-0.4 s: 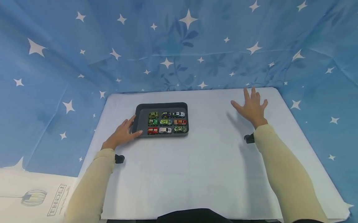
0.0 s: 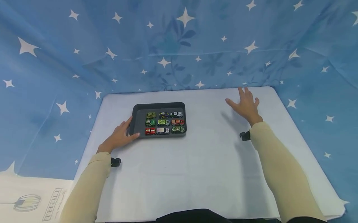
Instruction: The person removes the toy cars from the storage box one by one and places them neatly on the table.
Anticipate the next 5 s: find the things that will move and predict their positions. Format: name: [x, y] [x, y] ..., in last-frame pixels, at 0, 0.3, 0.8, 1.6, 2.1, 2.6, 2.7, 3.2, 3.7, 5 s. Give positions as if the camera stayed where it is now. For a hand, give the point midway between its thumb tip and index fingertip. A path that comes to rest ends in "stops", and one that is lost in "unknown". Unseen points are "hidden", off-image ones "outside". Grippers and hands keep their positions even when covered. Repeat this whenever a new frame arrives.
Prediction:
olive green toy car: [151, 115] [151, 115] [151, 115] [151, 115] [151, 115] [151, 115] [151, 115] [149, 115] [149, 111] [180, 100]
right hand: [236, 93] [229, 91] [207, 89] [168, 96] [151, 100] [149, 110] [151, 112] [150, 115] [150, 112] [181, 101]

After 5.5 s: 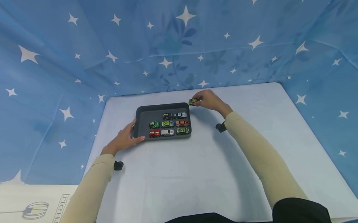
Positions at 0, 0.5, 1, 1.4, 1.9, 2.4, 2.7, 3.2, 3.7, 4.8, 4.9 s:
olive green toy car: [193, 101] [200, 106] [198, 111] stops
right hand: [196, 102] [202, 107] [201, 112] [200, 113] [199, 111] [199, 100] [197, 98] [191, 97] [181, 97] [153, 107] [152, 109]

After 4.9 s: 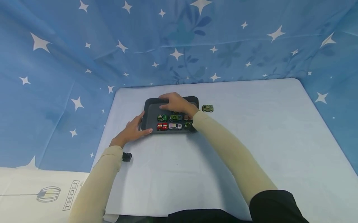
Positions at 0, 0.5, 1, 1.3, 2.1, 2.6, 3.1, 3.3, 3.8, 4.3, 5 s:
bright green toy car: [162, 118] [162, 118] [161, 117] [161, 117] [162, 113] [175, 106] [191, 103] [198, 104] [205, 107] [209, 111] [208, 117]
right hand: [161, 103] [161, 114] [161, 118] [161, 118] [162, 114] [176, 107] [192, 104] [198, 105] [208, 108] [212, 112] [211, 117]

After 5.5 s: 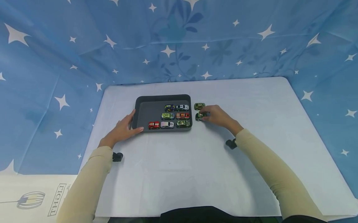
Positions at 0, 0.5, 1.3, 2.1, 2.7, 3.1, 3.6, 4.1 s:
right hand: [203, 117] [203, 117] [200, 110] [186, 106] [169, 108] [159, 112] [152, 117] [153, 123]

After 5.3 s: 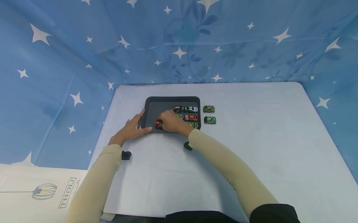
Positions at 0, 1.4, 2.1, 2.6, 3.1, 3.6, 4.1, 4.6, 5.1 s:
red toy car: [159, 125] [176, 117] [191, 115] [203, 117] [210, 120] [211, 128] [209, 131] stops
right hand: [161, 124] [176, 118] [192, 114] [204, 117] [212, 121] [213, 127] [211, 131] [211, 132] [210, 125]

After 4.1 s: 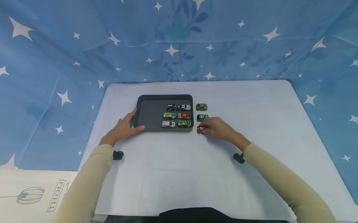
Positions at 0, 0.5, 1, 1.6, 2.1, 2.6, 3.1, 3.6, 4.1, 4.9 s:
black toy car with yellow-green markings: [171, 107] [171, 107] [171, 107] [171, 107] [171, 107] [171, 107] [171, 109] [170, 107] [169, 105] [182, 99]
right hand: [204, 129] [203, 130] [202, 123] [192, 110] [181, 103] [173, 102] [170, 107] [171, 110] [169, 107] [183, 101]

